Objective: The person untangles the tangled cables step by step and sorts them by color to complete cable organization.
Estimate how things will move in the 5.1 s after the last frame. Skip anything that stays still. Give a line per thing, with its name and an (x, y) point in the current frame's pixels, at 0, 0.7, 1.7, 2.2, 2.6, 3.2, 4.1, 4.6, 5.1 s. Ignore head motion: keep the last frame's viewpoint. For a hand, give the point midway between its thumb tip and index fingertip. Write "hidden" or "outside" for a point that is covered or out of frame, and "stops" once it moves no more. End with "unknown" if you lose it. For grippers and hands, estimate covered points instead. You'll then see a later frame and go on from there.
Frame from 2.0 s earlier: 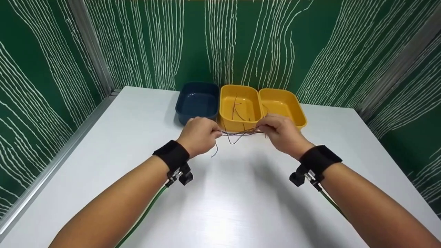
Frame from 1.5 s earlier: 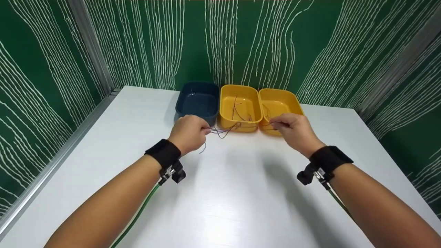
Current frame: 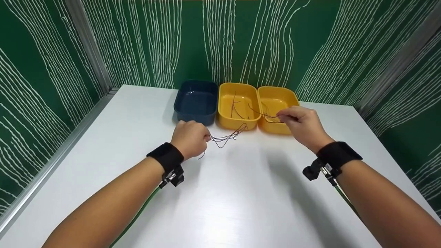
tangled bunch of thin purple and dark cables: (224, 138) (232, 151) (229, 158) (225, 159) stops
thin black cable: (267, 116) (265, 116) (264, 119) (263, 119) (262, 119) (247, 120) (235, 121) (225, 114) (218, 110)
left hand: (219, 138) (228, 150) (231, 151) (228, 144) (224, 120) (239, 111) (230, 118) (211, 109) (204, 104)
right hand: (286, 116) (283, 117) (280, 118) (279, 119) (278, 117) (264, 119) (253, 123) (257, 122) (256, 118)

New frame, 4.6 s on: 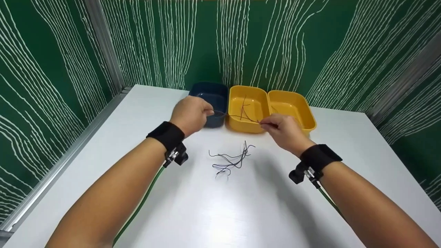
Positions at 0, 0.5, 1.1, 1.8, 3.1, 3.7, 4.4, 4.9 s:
thin black cable: (236, 116) (229, 112) (212, 87) (205, 88) (208, 108) hidden hidden hidden
left hand: (222, 111) (215, 106) (207, 91) (203, 96) (211, 106) (208, 95) (220, 101) (235, 131)
right hand: (268, 125) (267, 121) (271, 123) (281, 121) (299, 127) unknown

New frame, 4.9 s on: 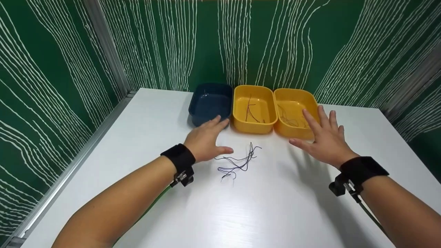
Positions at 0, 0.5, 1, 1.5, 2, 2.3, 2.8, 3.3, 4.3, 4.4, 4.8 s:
tangled bunch of thin purple and dark cables: (239, 163) (239, 163) (239, 163) (241, 163) (244, 161) (247, 155) (254, 145) (264, 140) (280, 138) stops
left hand: (239, 133) (241, 150) (238, 160) (237, 156) (238, 152) (241, 147) (248, 138) (257, 138) (238, 125) (237, 124) (235, 121)
right hand: (306, 123) (306, 124) (306, 125) (303, 125) (295, 129) (287, 133) (280, 134) (271, 134) (282, 134) stops

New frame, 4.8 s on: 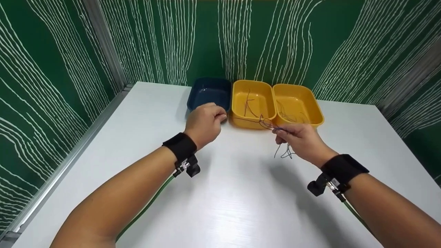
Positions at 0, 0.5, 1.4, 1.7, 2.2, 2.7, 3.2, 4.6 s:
tangled bunch of thin purple and dark cables: (280, 134) (282, 136) (291, 133) (292, 132) (294, 131) (295, 131) (296, 133) (294, 135)
thin black cable: (247, 118) (244, 105) (229, 84) (214, 77) (209, 76) (207, 82) (210, 96) hidden
left hand: (235, 116) (230, 111) (216, 96) (207, 89) (204, 89) (206, 95) (209, 99) (219, 97)
right hand: (283, 132) (282, 132) (290, 128) (291, 127) (294, 127) (295, 127) (294, 130) (293, 133)

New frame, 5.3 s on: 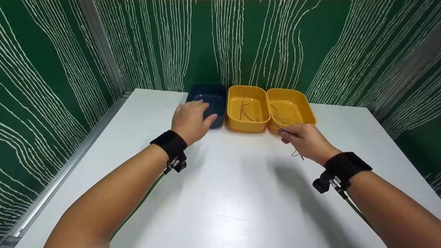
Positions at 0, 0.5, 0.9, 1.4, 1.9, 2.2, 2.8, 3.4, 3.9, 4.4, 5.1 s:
tangled bunch of thin purple and dark cables: (285, 133) (273, 134) (262, 139) (255, 140) (259, 136) (253, 134) (255, 135) (264, 135) (280, 129) (296, 116) (308, 114)
thin black cable: hidden hidden hidden hidden hidden hidden hidden (253, 135) (252, 130) (237, 122) (212, 110)
left hand: (221, 109) (237, 113) (255, 121) (258, 137) (252, 133) (248, 131) (251, 131) (248, 127) (231, 121) (214, 118) (200, 108)
right hand: (287, 135) (279, 138) (270, 143) (266, 145) (264, 136) (268, 129) (266, 136) (274, 134) (290, 126) (305, 116) (319, 113)

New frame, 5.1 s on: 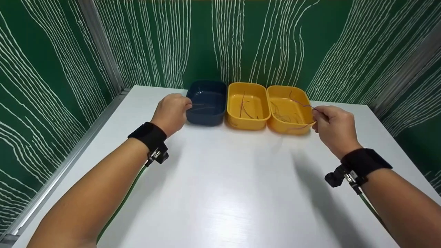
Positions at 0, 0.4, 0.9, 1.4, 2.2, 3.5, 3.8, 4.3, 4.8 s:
tangled bunch of thin purple and dark cables: (309, 112) (306, 113) (301, 113) (301, 115) (300, 118) (299, 119) (300, 117) (300, 116) (299, 114)
thin black cable: (212, 107) (206, 100) (202, 87) (198, 81) (200, 85) hidden hidden hidden hidden
left hand: (200, 105) (196, 99) (193, 89) (194, 84) (200, 89) (204, 100) (205, 97) (205, 89) (206, 92)
right hand: (320, 111) (316, 111) (311, 114) (311, 116) (309, 118) (308, 120) (309, 118) (310, 116) (308, 114)

